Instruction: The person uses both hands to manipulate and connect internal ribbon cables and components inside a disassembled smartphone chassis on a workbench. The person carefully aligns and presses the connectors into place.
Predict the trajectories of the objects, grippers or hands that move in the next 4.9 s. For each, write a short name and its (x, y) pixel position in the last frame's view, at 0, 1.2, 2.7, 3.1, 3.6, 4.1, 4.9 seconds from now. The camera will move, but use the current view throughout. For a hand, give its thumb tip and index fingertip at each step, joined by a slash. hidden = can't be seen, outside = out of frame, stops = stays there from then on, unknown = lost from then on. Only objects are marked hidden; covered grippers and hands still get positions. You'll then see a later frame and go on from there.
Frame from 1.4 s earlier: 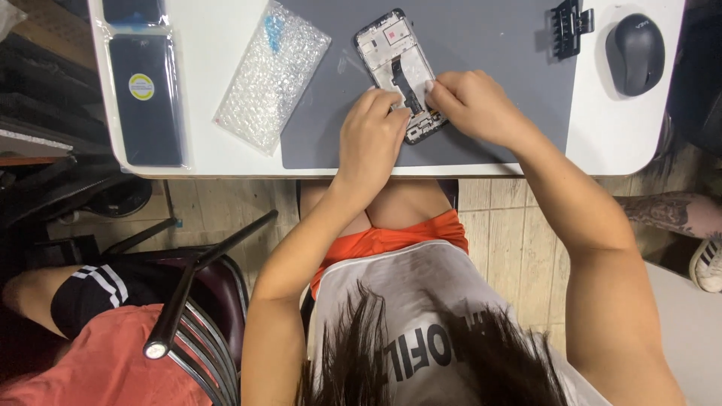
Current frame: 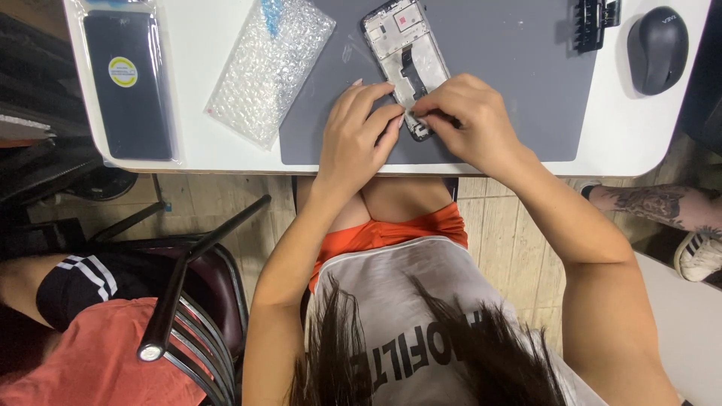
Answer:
small metal pry pick: (415, 114) (417, 112) (433, 96) hidden hidden hidden hidden
left hand: (397, 112)/(398, 111) (401, 110)/(402, 89) (397, 108)/(402, 94) (414, 101)/(404, 97) (412, 99)/(407, 101) (409, 98)/(406, 106) (401, 98)/(406, 104)
right hand: (423, 111)/(418, 112) (438, 112)/(424, 113) (448, 85)/(445, 96) (435, 93)/(444, 96) (429, 92)/(445, 111) (423, 91)/(437, 111) (421, 89)/(439, 114)

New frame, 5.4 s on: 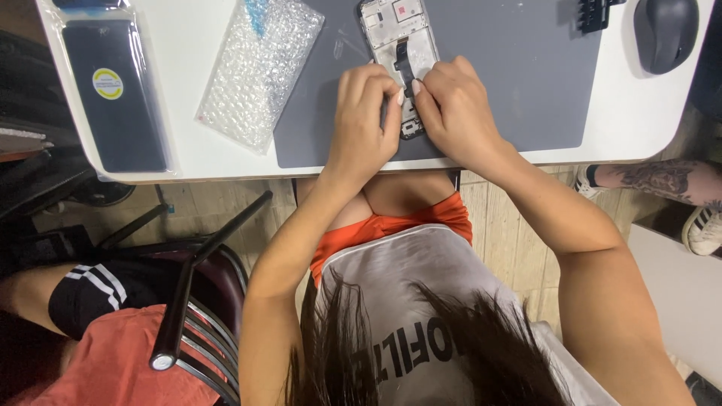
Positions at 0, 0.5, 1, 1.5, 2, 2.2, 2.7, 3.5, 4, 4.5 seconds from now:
small metal pry pick: hidden (457, 78) (429, 107) (413, 115) (401, 114) stops
left hand: (394, 93)/(394, 97) (385, 84)/(375, 96) (342, 97)/(356, 79) (371, 119)/(364, 94) (394, 125)/(381, 91) (396, 125)/(385, 85) stops
right hand: (418, 81)/(434, 106) (470, 66)/(468, 98) (426, 106)/(425, 102) (418, 116)/(417, 125) (427, 131)/(405, 125) (422, 131)/(405, 121) (420, 122)/(402, 119) (419, 127)/(403, 120) (419, 131)/(404, 124) (424, 125)/(404, 121)

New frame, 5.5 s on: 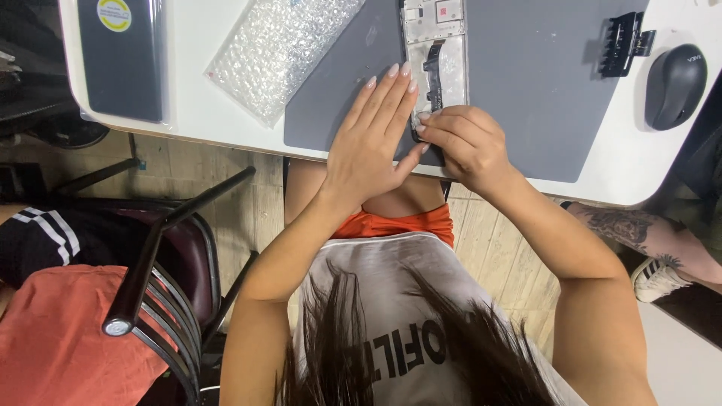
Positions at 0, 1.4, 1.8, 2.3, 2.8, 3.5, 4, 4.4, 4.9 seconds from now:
small metal pry pick: (420, 122) (420, 113) (433, 116) (433, 111) stops
left hand: (427, 138)/(416, 84) (426, 137)/(416, 85) (434, 139)/(413, 83) (426, 136)/(420, 88) (427, 134)/(421, 86) (425, 137)/(424, 91) (427, 137)/(432, 98) stops
right hand: (446, 132)/(422, 131) (439, 129)/(421, 119) (462, 129)/(436, 123) (455, 126)/(439, 120) (452, 125)/(437, 118) (453, 127)/(439, 118) (451, 126)/(439, 121) (463, 126)/(445, 123) (451, 123)/(440, 120)

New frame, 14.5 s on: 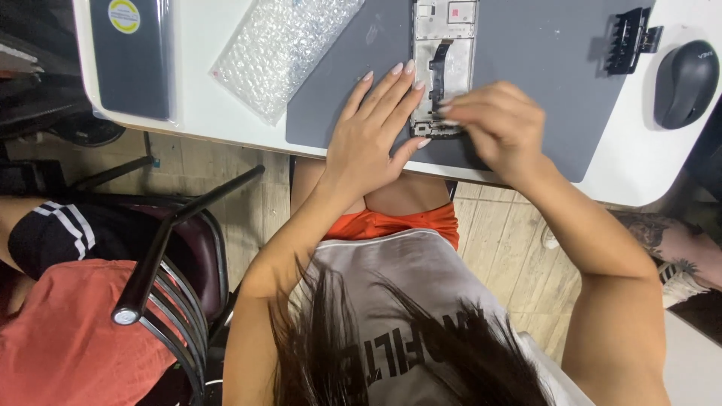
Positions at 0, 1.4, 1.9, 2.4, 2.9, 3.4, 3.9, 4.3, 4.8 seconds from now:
disassembled smartphone chassis: (443, 63) (435, 71) (432, 116) (433, 124) (431, 123) (422, 135) (421, 128) stops
small metal pry pick: (442, 114) (499, 142) (484, 112) (440, 151) (433, 97) (402, 112) (407, 79) stops
left hand: (428, 135)/(423, 84) (401, 108)/(427, 37) (439, 155)/(410, 97) (443, 149)/(449, 143) (426, 99)/(430, 88) (399, 116)/(405, 107) (406, 81)/(404, 85) (413, 76)/(404, 84) (408, 81)/(399, 88)
right hand: (458, 112)/(445, 117) (501, 144)/(504, 145) (489, 110)/(495, 114) (438, 153)/(443, 145) (442, 135)/(468, 97) (437, 120)/(425, 97) (436, 118)/(429, 97) (435, 112)/(428, 98) (436, 111)/(428, 100)

